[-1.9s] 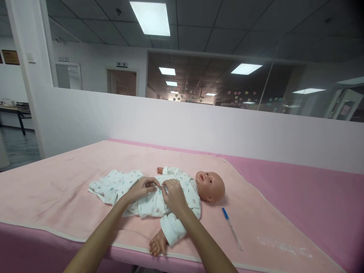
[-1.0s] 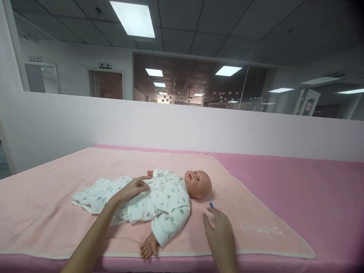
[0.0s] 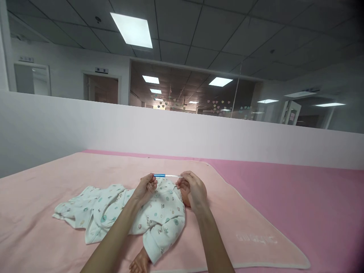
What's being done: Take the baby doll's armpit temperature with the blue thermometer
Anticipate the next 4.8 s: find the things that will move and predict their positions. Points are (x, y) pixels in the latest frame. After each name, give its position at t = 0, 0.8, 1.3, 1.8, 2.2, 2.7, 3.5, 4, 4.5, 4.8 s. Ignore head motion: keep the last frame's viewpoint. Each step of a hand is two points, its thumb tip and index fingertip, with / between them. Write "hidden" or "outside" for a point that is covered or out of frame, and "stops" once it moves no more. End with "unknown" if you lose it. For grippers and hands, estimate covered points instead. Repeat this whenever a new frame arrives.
blue-capped thermometer: (169, 176) (188, 175) (165, 184) (189, 210) (203, 226) (206, 229) stops
left hand: (154, 174)/(153, 176) (153, 177)/(153, 178) (154, 177)/(154, 178) (155, 177)/(156, 178) (171, 194)/(173, 189) (169, 193)/(172, 191) (169, 190)/(171, 190) stops
right hand: (184, 173)/(183, 176) (190, 164)/(188, 160) (189, 158)/(183, 155) (178, 159)/(171, 168) (202, 225)/(193, 216) (211, 218)/(206, 218) (171, 194)/(166, 185) (173, 194)/(168, 185) stops

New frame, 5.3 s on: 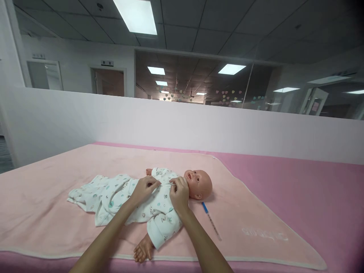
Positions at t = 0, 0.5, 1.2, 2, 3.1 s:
right hand: (176, 187)/(169, 184) (165, 188)/(162, 189) (164, 187)/(164, 189) (162, 188)/(161, 188) (164, 187)/(164, 190)

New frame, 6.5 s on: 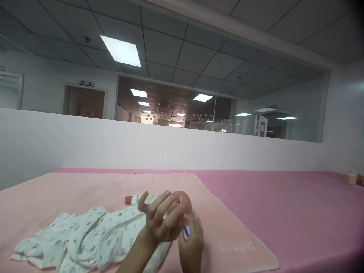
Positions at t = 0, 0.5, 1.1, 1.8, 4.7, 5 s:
blue-capped thermometer: (187, 233) (191, 249) (165, 216) hidden hidden hidden
white patterned baby onesie: (105, 235) (105, 235) (101, 237) (105, 237) (114, 235) (114, 235)
left hand: (175, 209)/(180, 205) (154, 199)/(156, 192) (154, 205)/(152, 211) (143, 191)/(144, 188) (142, 203)/(136, 198) (141, 203)/(136, 198)

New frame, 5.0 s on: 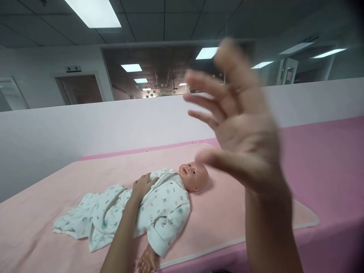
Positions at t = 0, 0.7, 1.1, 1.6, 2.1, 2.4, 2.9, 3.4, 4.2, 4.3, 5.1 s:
left hand: (156, 179)/(151, 174) (157, 178)/(153, 175) (158, 180)/(152, 174) (158, 179)/(152, 174) (158, 179)/(153, 174) (158, 179)/(152, 174) (158, 179)/(152, 173) (151, 176)/(146, 170) (160, 172)/(165, 174) (160, 172)/(165, 172) (151, 171)/(158, 173)
right hand: (212, 156)/(223, 102) (194, 163)/(193, 165) (197, 165)/(191, 166) (197, 166)/(191, 166) (196, 163)/(192, 163) (197, 161)/(192, 165) (199, 159)/(192, 164) (201, 158)/(195, 160) (161, 179)/(159, 181) (161, 179)/(160, 181) (176, 157)/(174, 159)

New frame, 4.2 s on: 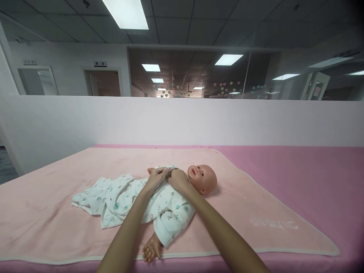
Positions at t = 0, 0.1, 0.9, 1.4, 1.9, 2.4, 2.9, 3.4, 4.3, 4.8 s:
blue-capped thermometer: hidden hidden (176, 162) (170, 166) (169, 166) (186, 170) (220, 211) (222, 215) stops
left hand: (171, 169)/(174, 171) (171, 169)/(174, 169) (163, 166)/(168, 169) (156, 164)/(157, 169) (156, 166)/(158, 163) (161, 167)/(165, 163) (184, 180)/(186, 180) (179, 175)/(182, 171) (179, 181)/(185, 177) (178, 180)/(181, 178)
right hand: (169, 176)/(167, 177) (169, 176)/(168, 177) (189, 156)/(187, 158) (182, 164)/(180, 163) (181, 168)/(179, 166) (200, 170)/(199, 167) (227, 216)/(221, 215) (183, 183)/(177, 176) stops

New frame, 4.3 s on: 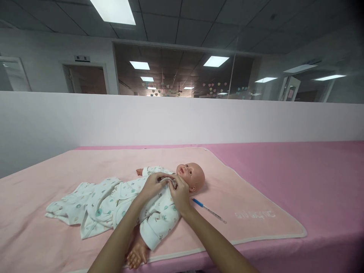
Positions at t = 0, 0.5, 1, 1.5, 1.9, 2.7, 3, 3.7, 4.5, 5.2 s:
left hand: (168, 181)/(173, 176) (167, 180)/(170, 177) (167, 181)/(170, 175) (167, 180)/(172, 175) (167, 182)/(172, 174) (155, 190)/(155, 183) (152, 189)/(154, 184) (151, 185)/(156, 183) (153, 186)/(153, 187) (151, 185)/(154, 186)
right hand: (172, 181)/(168, 177) (172, 181)/(168, 177) (173, 181)/(169, 177) (174, 180)/(168, 179) (173, 182)/(167, 177) (167, 186)/(162, 179) (156, 184)/(155, 186) (159, 186)/(156, 185) (157, 183)/(155, 183) (157, 182)/(156, 183)

